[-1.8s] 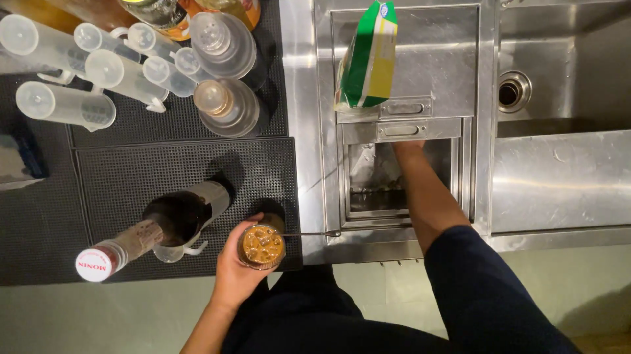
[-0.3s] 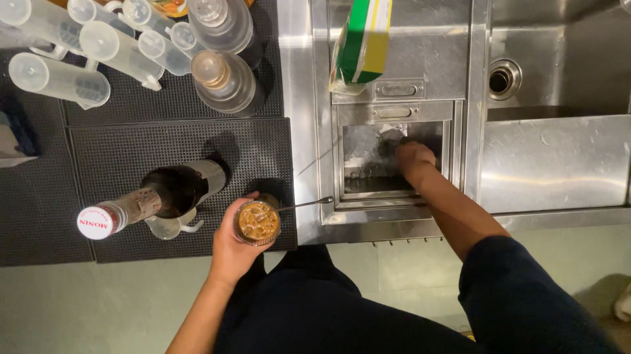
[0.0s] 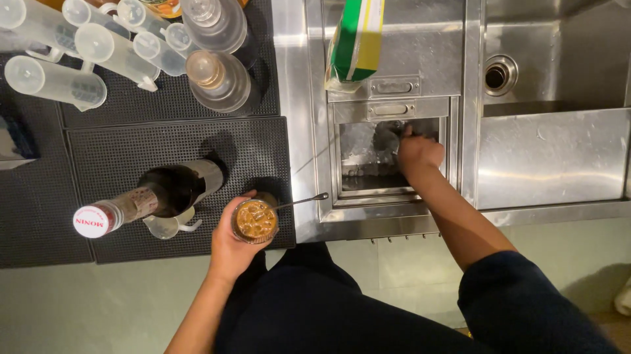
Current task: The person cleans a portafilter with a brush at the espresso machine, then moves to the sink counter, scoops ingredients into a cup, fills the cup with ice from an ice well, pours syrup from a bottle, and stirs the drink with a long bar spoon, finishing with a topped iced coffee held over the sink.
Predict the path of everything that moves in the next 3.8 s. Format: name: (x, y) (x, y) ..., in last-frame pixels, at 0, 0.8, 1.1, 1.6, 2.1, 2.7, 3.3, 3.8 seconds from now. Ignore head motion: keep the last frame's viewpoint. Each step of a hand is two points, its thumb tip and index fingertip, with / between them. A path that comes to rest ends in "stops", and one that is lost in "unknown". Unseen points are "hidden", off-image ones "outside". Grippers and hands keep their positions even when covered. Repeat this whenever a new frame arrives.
glass of iced coffee: (255, 220) (254, 221) (254, 224) (249, 231) (249, 232) (249, 231) (249, 231) (242, 237)
metal ice scoop: (388, 139) (362, 167) (375, 185) (287, 236) (296, 228) (301, 231) (316, 215) (380, 166)
left hand: (275, 234)/(248, 199) (280, 237)/(242, 197) (280, 238)/(242, 200) (273, 246)/(237, 209) (272, 247)/(235, 208) (273, 243)/(230, 211) (273, 245)/(231, 212) (267, 248)/(213, 234)
right hand: (408, 144)/(411, 139) (378, 161)/(363, 155) (402, 181)/(391, 167) (313, 235)/(317, 220) (320, 232)/(323, 214) (326, 234)/(332, 217) (338, 218)/(334, 206) (401, 172)/(405, 165)

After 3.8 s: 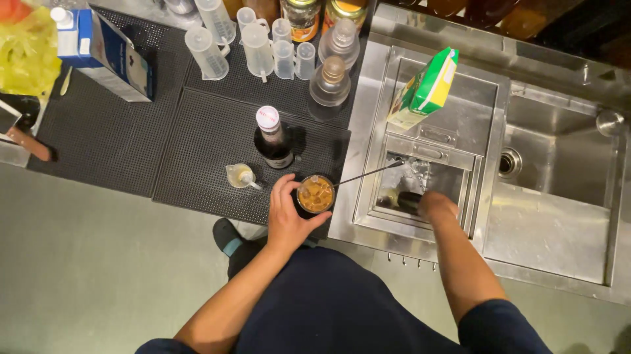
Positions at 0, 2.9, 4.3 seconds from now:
glass of iced coffee: (314, 195) (159, 255) outside
long twisted bar spoon: (363, 175) hidden outside
left hand: (327, 213)/(297, 183) (185, 260)/(135, 239) outside

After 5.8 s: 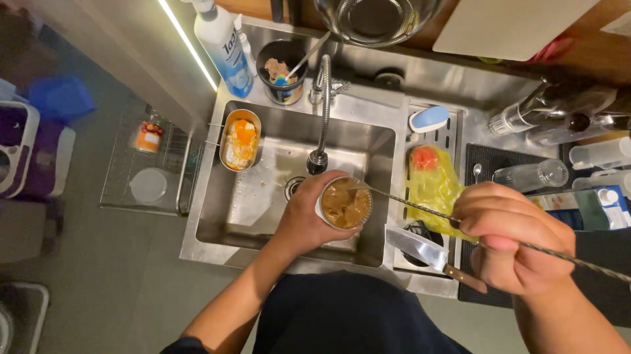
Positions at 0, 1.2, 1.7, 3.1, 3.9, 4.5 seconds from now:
glass of iced coffee: (344, 204) (352, 221) (353, 219) (359, 223) (450, 243) (527, 260)
long twisted bar spoon: (498, 239) (462, 218) (486, 233) (505, 277) (574, 277) outside
left hand: (356, 231)/(344, 177) (359, 249)/(352, 192) (359, 250)/(357, 191) (366, 251)/(363, 196) (450, 269)/(459, 220) (524, 281)/(536, 243)
right hand: (490, 228)/(472, 220) (430, 211)/(424, 215) (451, 220)/(441, 221) (483, 262)/(467, 253) (594, 277)/(573, 274) outside

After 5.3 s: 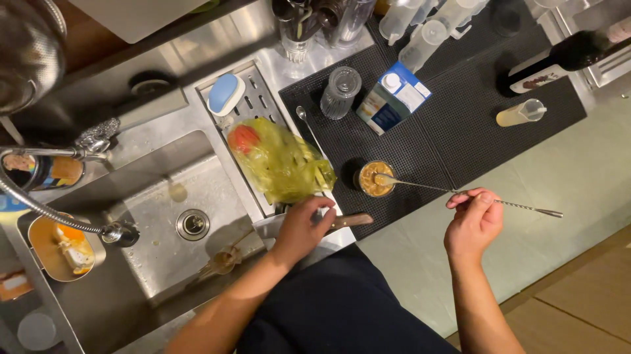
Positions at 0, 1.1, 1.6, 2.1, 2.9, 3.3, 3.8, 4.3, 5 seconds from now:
long twisted bar spoon: (468, 195) hidden hidden hidden (466, 209) (416, 204) (407, 176) (437, 180) (429, 193)
left hand: (335, 213)/(332, 200) (159, 327)/(168, 297) outside outside (183, 288)/(176, 289) (194, 281)/(188, 282) (193, 284)/(188, 282) (197, 285)/(190, 285) (197, 288)/(189, 289)

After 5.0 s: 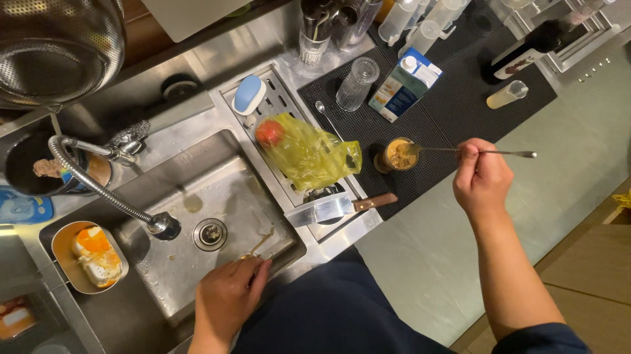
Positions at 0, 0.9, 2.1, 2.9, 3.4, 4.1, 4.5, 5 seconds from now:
long twisted bar spoon: (468, 150) (418, 127) (437, 118) stops
dark Monin syrup bottle: (540, 43) (540, 43) (540, 43) (542, 41) (534, 105) (559, 103) (560, 105) (571, 100)
white bottle cap: outside outside outside (584, 4) (527, 109) (577, 98) (580, 96) (601, 85)
clear plastic measuring cup: (508, 94) (508, 94) (518, 92) (434, 139) (468, 123) stops
left hand: (267, 263)/(259, 264) (367, 227)/(361, 200) (519, 116)/(505, 89) (444, 142)/(425, 138) (546, 123)/(526, 113) (557, 105)/(526, 116) (558, 114)/(543, 106) (579, 104)/(561, 88)
right hand: (469, 142)/(462, 147) (408, 134)/(406, 134) (514, 102)/(526, 77) (509, 65)/(519, 47) (537, 121)/(520, 92) (540, 128)/(521, 100) (539, 131)/(523, 103) (539, 131)/(529, 101)

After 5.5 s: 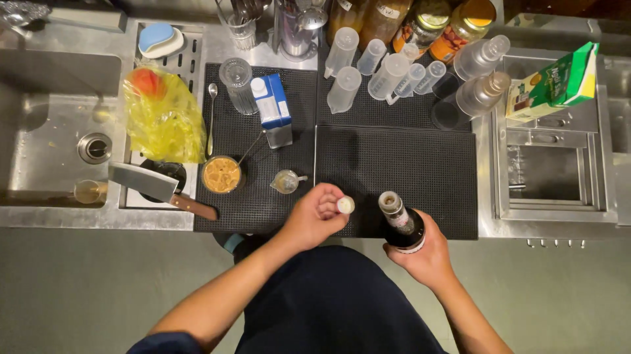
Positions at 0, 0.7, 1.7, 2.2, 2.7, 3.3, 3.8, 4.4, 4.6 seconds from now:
dark Monin syrup bottle: (401, 224) (403, 224) (459, 179) (475, 171) (458, 175) (436, 183) (425, 194) (424, 171) (426, 164)
clear plastic measuring cup: (286, 182) (286, 182) (336, 165) (324, 162) (313, 166) (313, 163) (331, 165) (231, 187) (191, 193)
left hand: (348, 217)/(347, 198) (327, 211)/(304, 202) (346, 180)/(326, 149) (340, 178)/(320, 148) (329, 181)/(309, 150) (328, 181)/(307, 149) (339, 184)/(319, 152) (237, 205)/(213, 178) (195, 209)/(175, 182)
right hand: (387, 248)/(406, 214) (396, 250)/(415, 215) (471, 214)/(486, 163) (487, 211)/(515, 163) (469, 213)/(490, 163) (445, 222)/(462, 163) (430, 231)/(435, 189) (395, 194)/(413, 172) (391, 174)/(411, 160)

